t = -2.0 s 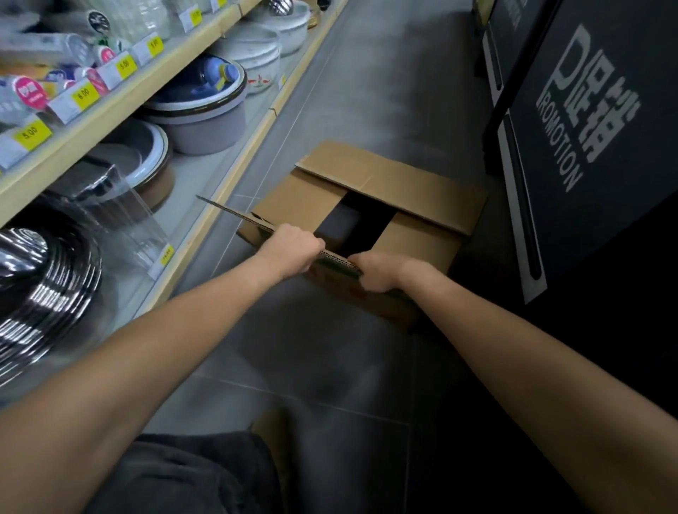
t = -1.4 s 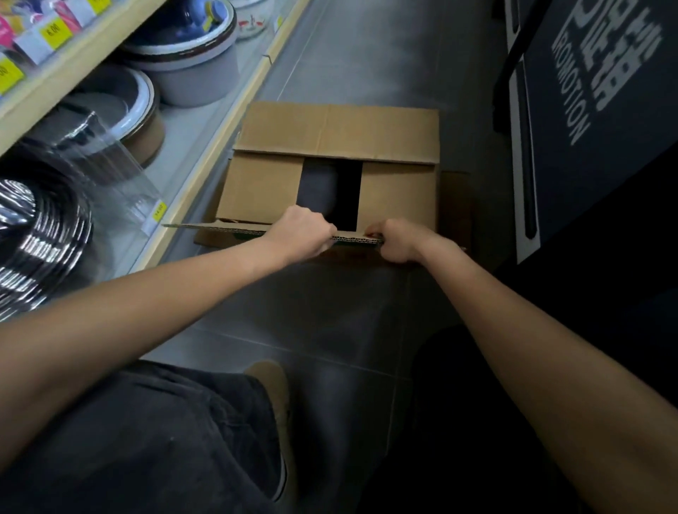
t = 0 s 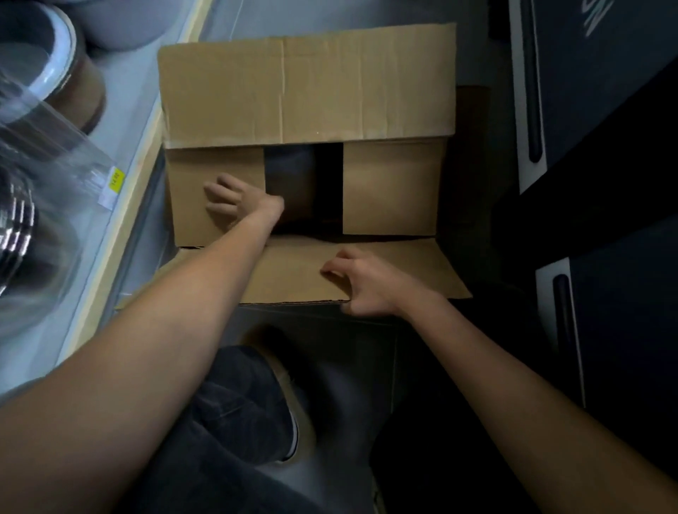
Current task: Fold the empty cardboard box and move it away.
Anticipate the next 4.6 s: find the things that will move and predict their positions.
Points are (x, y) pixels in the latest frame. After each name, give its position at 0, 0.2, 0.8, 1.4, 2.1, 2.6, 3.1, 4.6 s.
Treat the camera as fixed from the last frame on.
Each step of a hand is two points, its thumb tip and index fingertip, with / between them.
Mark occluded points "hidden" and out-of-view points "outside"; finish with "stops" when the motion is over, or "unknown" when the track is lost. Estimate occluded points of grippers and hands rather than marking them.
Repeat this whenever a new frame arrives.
brown cardboard box: (309, 170) (305, 164) (306, 125) (300, 127) (316, 137) (311, 137) (308, 143) (302, 145)
left hand: (274, 202)/(220, 178) (262, 199)/(215, 170) (197, 168)/(177, 149) (200, 179)/(178, 153) (193, 127)/(185, 140) (390, 161)/(376, 139) (328, 189)/(310, 190) (158, 164)/(152, 180)
right hand: (335, 304)/(319, 264) (322, 300)/(315, 252) (295, 261)/(309, 233) (323, 195)/(334, 184) (421, 132)/(425, 122) (421, 132)/(429, 133) (416, 140)/(425, 139) (453, 124)/(455, 145)

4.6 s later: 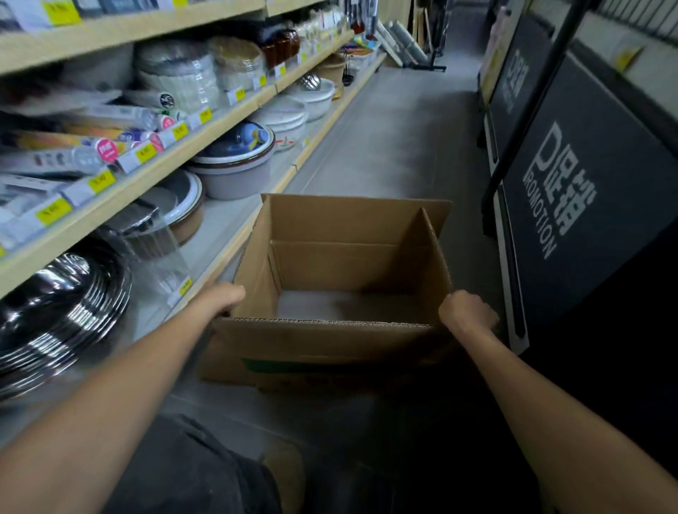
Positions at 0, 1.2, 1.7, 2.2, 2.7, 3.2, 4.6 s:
brown cardboard box: (344, 295) (342, 284) (371, 281) (390, 273) (373, 225) (355, 188) (376, 231)
left hand: (241, 288)/(229, 297) (245, 255)/(240, 267) (372, 279)/(344, 238) (458, 265)/(463, 252) (389, 169)/(377, 156) (282, 103)/(272, 83) (351, 242)/(359, 236)
right hand: (452, 301)/(454, 315) (447, 312)/(471, 301) (480, 294)/(488, 296) (491, 274)/(505, 266) (470, 239)/(484, 212) (430, 176)/(438, 159) (399, 248)/(391, 239)

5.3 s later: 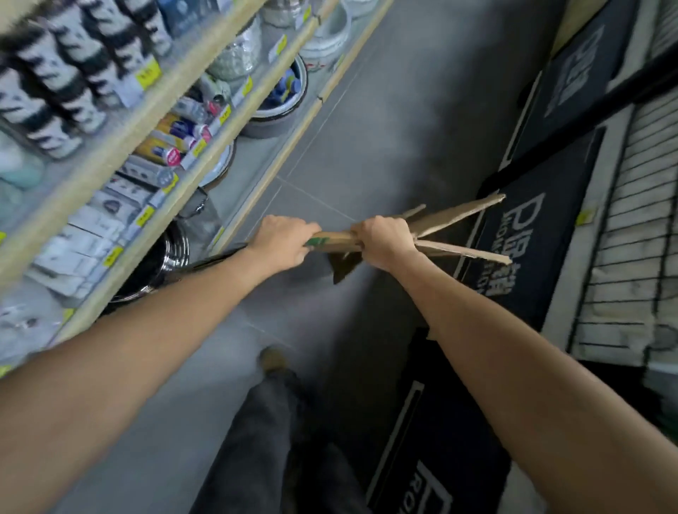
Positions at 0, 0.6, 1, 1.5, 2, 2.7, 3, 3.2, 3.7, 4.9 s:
brown cardboard box: (350, 244) (192, 282) (53, 426) outside hidden hidden hidden hidden hidden hidden
left hand: (312, 243)/(317, 234) (132, 296)/(131, 287) outside outside unknown
right hand: (358, 243)/(355, 236) (198, 238)/(199, 235) (35, 368)/(40, 371) outside unknown

